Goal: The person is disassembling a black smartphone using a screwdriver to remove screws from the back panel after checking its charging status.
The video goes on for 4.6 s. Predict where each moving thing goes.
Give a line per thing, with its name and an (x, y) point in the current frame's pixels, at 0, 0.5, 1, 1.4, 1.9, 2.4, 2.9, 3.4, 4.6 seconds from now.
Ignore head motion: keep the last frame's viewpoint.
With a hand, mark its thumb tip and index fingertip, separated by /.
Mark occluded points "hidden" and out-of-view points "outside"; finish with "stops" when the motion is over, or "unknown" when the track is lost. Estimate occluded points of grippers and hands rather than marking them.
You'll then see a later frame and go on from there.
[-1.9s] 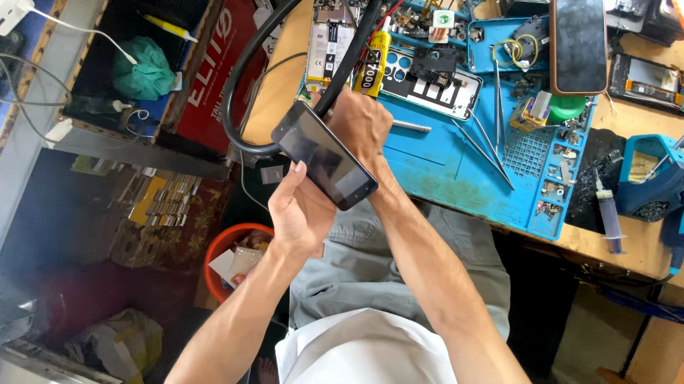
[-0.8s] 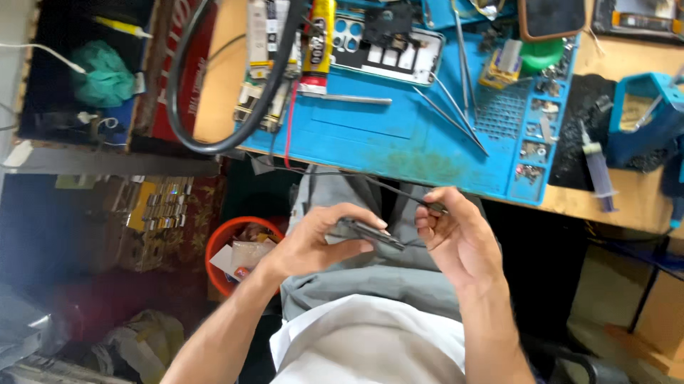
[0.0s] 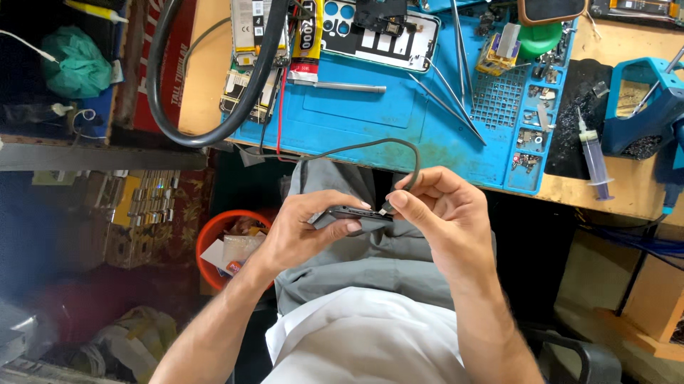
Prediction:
black Benco smartphone: (356, 214) (353, 213) (354, 208) (348, 204) (349, 205) (349, 221) (345, 220) (343, 215) (338, 193)
dark charging cable: (369, 143) (365, 141) (363, 137) (358, 135) (352, 131) (364, 142) (362, 142) (358, 142) (352, 125)
left hand: (358, 225)/(365, 208) (357, 222)/(364, 207) (358, 215)/(361, 205) (353, 211)/(357, 204) (354, 208)/(358, 202) (355, 226)/(357, 210) (352, 227)/(353, 209) (350, 224)/(350, 207) (348, 198)/(346, 185)
right hand: (396, 196)/(401, 186) (391, 197)/(397, 188) (383, 201)/(390, 192) (382, 197)/(389, 186) (373, 200)/(379, 188) (391, 207)/(399, 194) (390, 209)/(398, 198) (377, 212)/(388, 202) (364, 189)/(370, 177)

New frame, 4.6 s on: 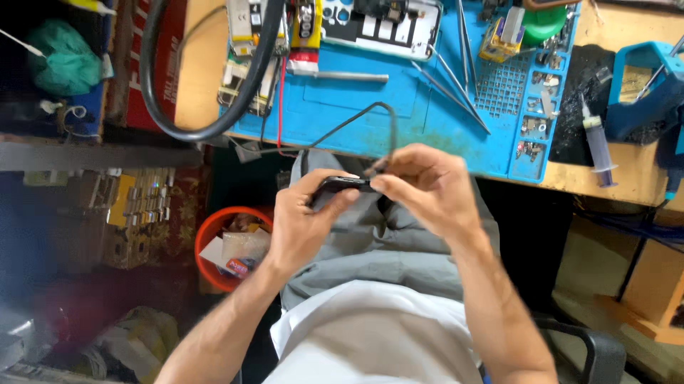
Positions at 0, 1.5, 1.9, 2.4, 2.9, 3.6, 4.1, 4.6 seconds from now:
black Benco smartphone: (344, 186) (339, 178) (340, 178) (348, 192) (339, 203) (330, 193) (331, 182) (333, 180)
dark charging cable: (358, 115) (313, 76) (314, 75) (342, 90) (341, 95) (332, 91) (317, 87) (313, 87)
left hand: (355, 191)/(352, 177) (293, 152)/(324, 157) (294, 152)/(326, 154) (313, 163)/(332, 174) (333, 172)/(334, 170) (320, 160)/(323, 155) (297, 149)/(315, 152) (293, 150)/(314, 152)
right hand: (372, 181)/(377, 168) (381, 178)/(347, 182) (381, 179)/(348, 185) (343, 109)/(344, 121) (340, 129)/(340, 135) (361, 129)/(341, 138) (362, 178)/(341, 180) (358, 185)/(355, 162)

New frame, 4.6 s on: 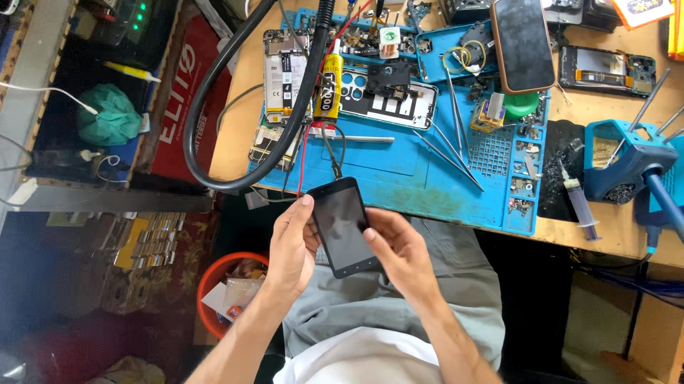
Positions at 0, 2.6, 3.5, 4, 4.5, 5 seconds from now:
black Benco smartphone: (343, 227) (347, 223) (419, 195) (391, 188) stops
dark charging cable: (329, 147) (313, 146) (333, 198) (286, 198) stops
metal tweezers: (454, 160) (454, 160) (454, 160) (454, 160) (454, 154) (486, 157)
left hand: (308, 200)/(327, 202) (300, 200)/(324, 199) (326, 212)/(330, 199) (323, 208)/(312, 178) (335, 216)/(317, 180) (336, 215)/(317, 177)
right hand: (366, 232)/(363, 211) outside (450, 209)/(465, 180) (402, 219)/(435, 181) (464, 175)/(461, 168) (492, 174)/(496, 167)

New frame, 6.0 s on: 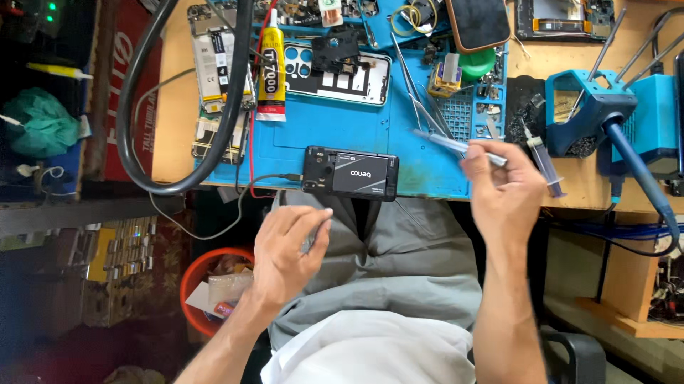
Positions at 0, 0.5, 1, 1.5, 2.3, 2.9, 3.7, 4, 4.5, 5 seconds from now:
silver precision screwdriver: (462, 147) (432, 160) (378, 214) (366, 225) (374, 222) (370, 227) (397, 194) (463, 168) (434, 164) (418, 168)
left hand: (327, 222)/(331, 215) (317, 211)/(319, 200) (310, 212)/(316, 201) (301, 207)/(307, 204) (308, 211)/(311, 206) (309, 214)/(312, 206) (324, 223)/(328, 222) (317, 217)/(320, 243) (313, 216)/(319, 239) (315, 217)/(318, 229)
right hand: (473, 148)/(472, 146) (453, 160)/(448, 155) (402, 216)/(403, 209) (392, 239)/(391, 231) (394, 235)/(398, 225) (389, 237)/(393, 229) (423, 210)/(444, 196) (471, 164)/(514, 141) (435, 168)/(455, 139) (407, 169)/(435, 167)

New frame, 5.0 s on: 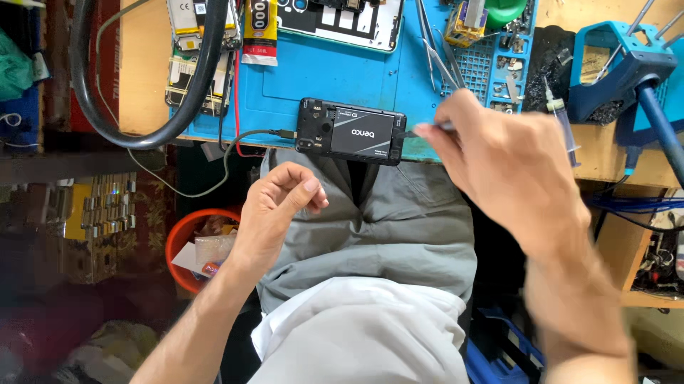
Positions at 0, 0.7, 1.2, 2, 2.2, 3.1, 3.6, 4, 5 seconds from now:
silver precision screwdriver: (436, 129) (425, 126) (377, 188) (378, 194) (378, 198) (412, 186) (470, 100) (462, 99) (430, 103)
left hand: (314, 182)/(316, 195) (312, 189)/(311, 186) (306, 181)/(305, 177) (305, 178)/(305, 176) (311, 185)/(310, 182) (336, 210)/(337, 173) (345, 216)/(355, 196) stops
right hand: (421, 130)/(454, 129) (415, 135)/(427, 129) (396, 198)/(396, 186) (394, 203)/(394, 192) (393, 209)/(395, 197) (421, 195)/(461, 173) (463, 101)/(512, 40) (457, 100)/(507, 38) (415, 90)/(487, 98)

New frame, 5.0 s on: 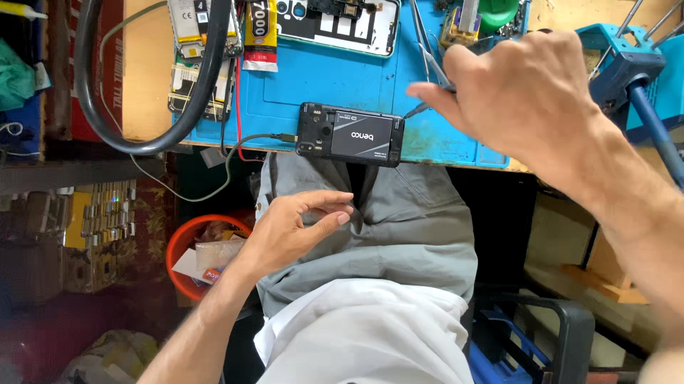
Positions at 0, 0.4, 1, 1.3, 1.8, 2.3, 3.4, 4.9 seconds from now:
silver precision screwdriver: (430, 102) (422, 107) (426, 105) (450, 103) (465, 78) (444, 110) (386, 205) (463, 168)
left hand: (345, 215)/(353, 199) (344, 215)/(353, 199) (344, 212)/(354, 198) (345, 212)/(355, 198) (344, 208)/(353, 197) (336, 199)/(341, 184) (319, 192)/(318, 188) (350, 225)/(351, 169)
right hand: (414, 91)/(485, 96) (412, 88)/(483, 94) (420, 85)/(485, 98) (435, 112)/(447, 80) (461, 85)/(469, 73) (455, 120)/(455, 112) (395, 217)/(401, 205) (458, 171)/(488, 145)

